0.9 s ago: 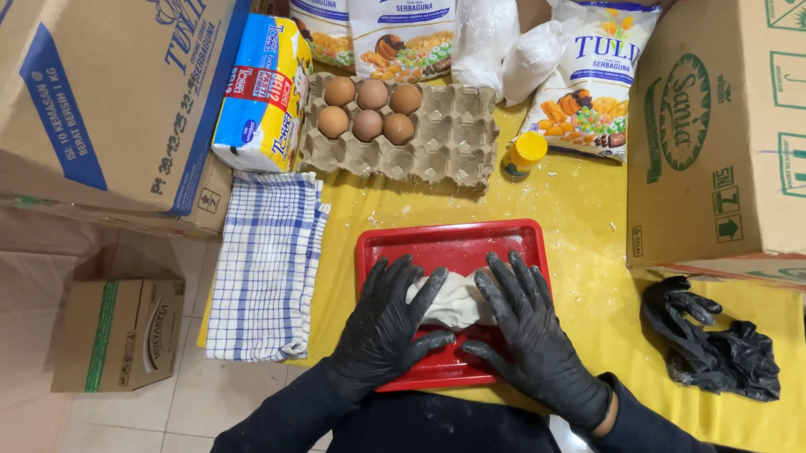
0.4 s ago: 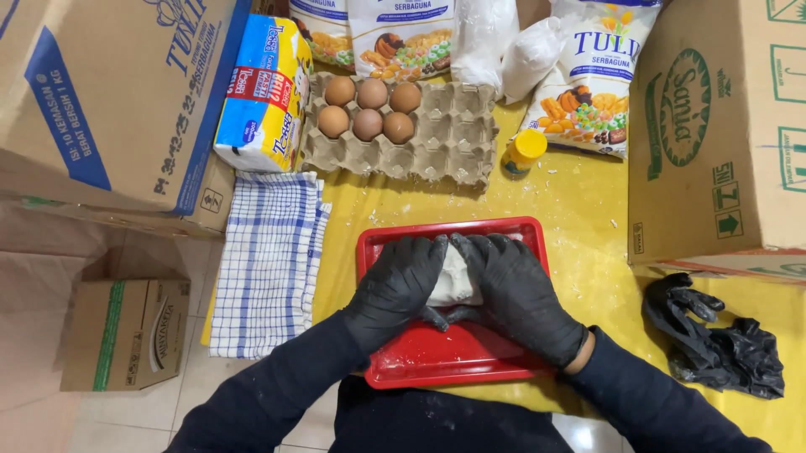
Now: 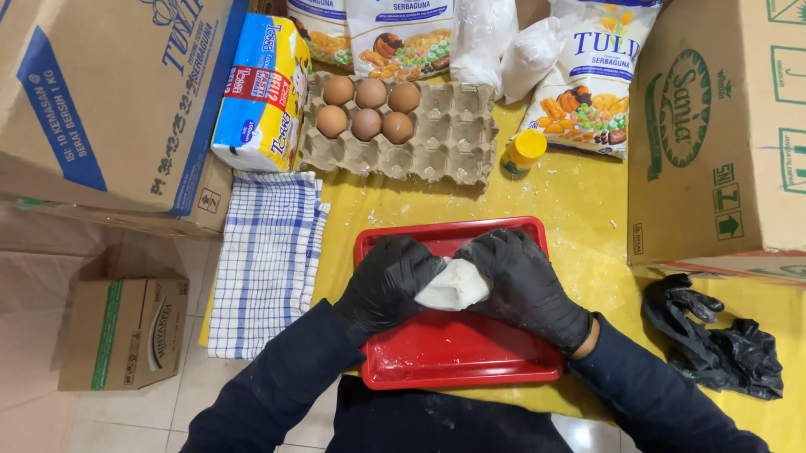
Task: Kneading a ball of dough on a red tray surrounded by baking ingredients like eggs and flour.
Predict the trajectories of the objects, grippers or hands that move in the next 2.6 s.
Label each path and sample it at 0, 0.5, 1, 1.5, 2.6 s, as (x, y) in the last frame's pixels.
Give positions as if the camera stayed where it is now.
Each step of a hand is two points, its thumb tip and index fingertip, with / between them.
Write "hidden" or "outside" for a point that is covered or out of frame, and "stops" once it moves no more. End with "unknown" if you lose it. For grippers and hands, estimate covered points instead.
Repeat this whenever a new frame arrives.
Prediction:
white dough ball: (452, 286) (457, 282) (447, 326) (439, 328) (465, 305)
left hand: (449, 295)/(437, 264) (449, 311)/(442, 255) (439, 370)/(427, 282) (427, 327)/(437, 305) (469, 352)/(449, 289)
right hand: (455, 308)/(461, 256) (459, 317)/(451, 247) (459, 362)/(453, 281) (453, 316)/(451, 305) (464, 326)/(465, 290)

